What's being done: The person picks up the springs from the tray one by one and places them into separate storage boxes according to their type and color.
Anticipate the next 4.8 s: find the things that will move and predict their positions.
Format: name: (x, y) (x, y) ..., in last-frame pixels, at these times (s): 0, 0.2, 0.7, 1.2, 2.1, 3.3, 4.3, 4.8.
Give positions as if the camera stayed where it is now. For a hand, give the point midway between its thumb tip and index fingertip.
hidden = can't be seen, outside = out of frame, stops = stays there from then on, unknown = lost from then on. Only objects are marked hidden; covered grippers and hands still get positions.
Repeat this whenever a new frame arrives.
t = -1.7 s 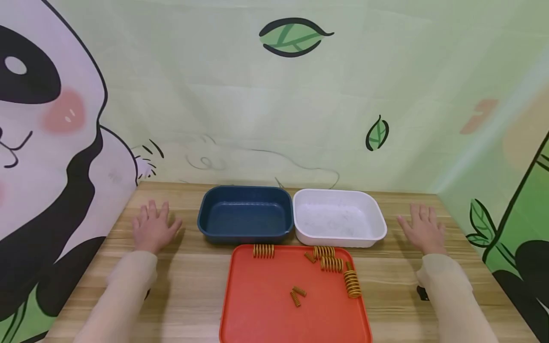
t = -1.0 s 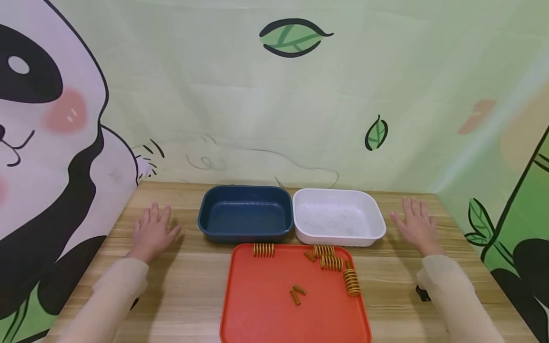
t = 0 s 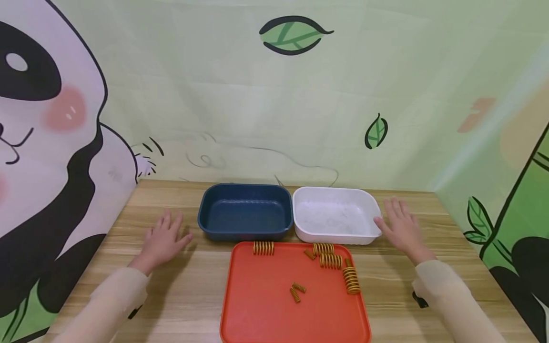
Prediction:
left hand: (191, 220) (192, 222) (197, 225) (202, 230) (213, 242) (231, 254) stops
right hand: (369, 206) (365, 207) (358, 209) (352, 212) (343, 218) (332, 226) (325, 236) (322, 241)

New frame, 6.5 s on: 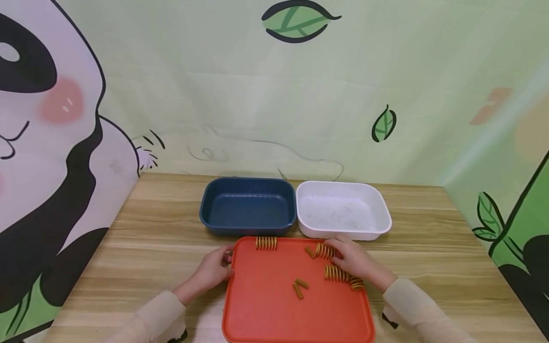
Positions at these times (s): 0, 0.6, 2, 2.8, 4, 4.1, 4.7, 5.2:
large yellow coil spring: (326, 251) (326, 251) (327, 247) (328, 244) (331, 231) (332, 230) (333, 224) (333, 220)
right hand: (320, 244) (320, 244) (323, 240) (322, 238) (325, 227) (325, 227) (327, 221) (326, 217)

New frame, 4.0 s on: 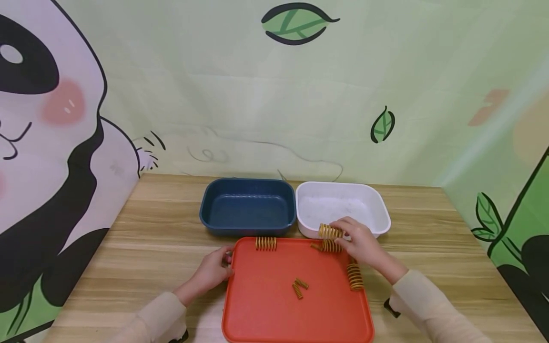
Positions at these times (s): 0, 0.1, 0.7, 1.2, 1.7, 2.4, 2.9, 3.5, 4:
large yellow coil spring: (330, 232) (331, 230) (332, 224) (332, 220) (332, 217) (333, 212) (333, 211) (329, 209) (327, 208)
right hand: (324, 227) (325, 227) (326, 221) (325, 217) (325, 215) (326, 210) (326, 209) (323, 207) (321, 206)

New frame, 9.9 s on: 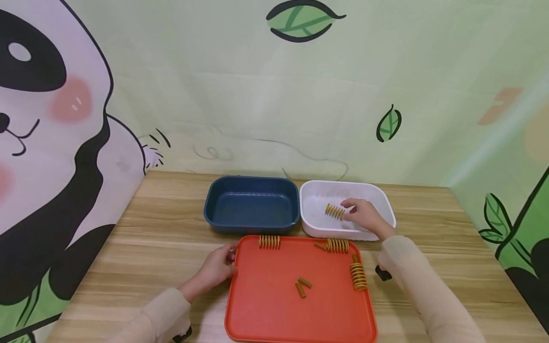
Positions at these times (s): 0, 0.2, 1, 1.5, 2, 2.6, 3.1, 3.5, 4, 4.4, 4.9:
right hand: (334, 208) (334, 209) (335, 210) (334, 212) (333, 214) (331, 219) (329, 223) (328, 226) (328, 230) (328, 237) (329, 241)

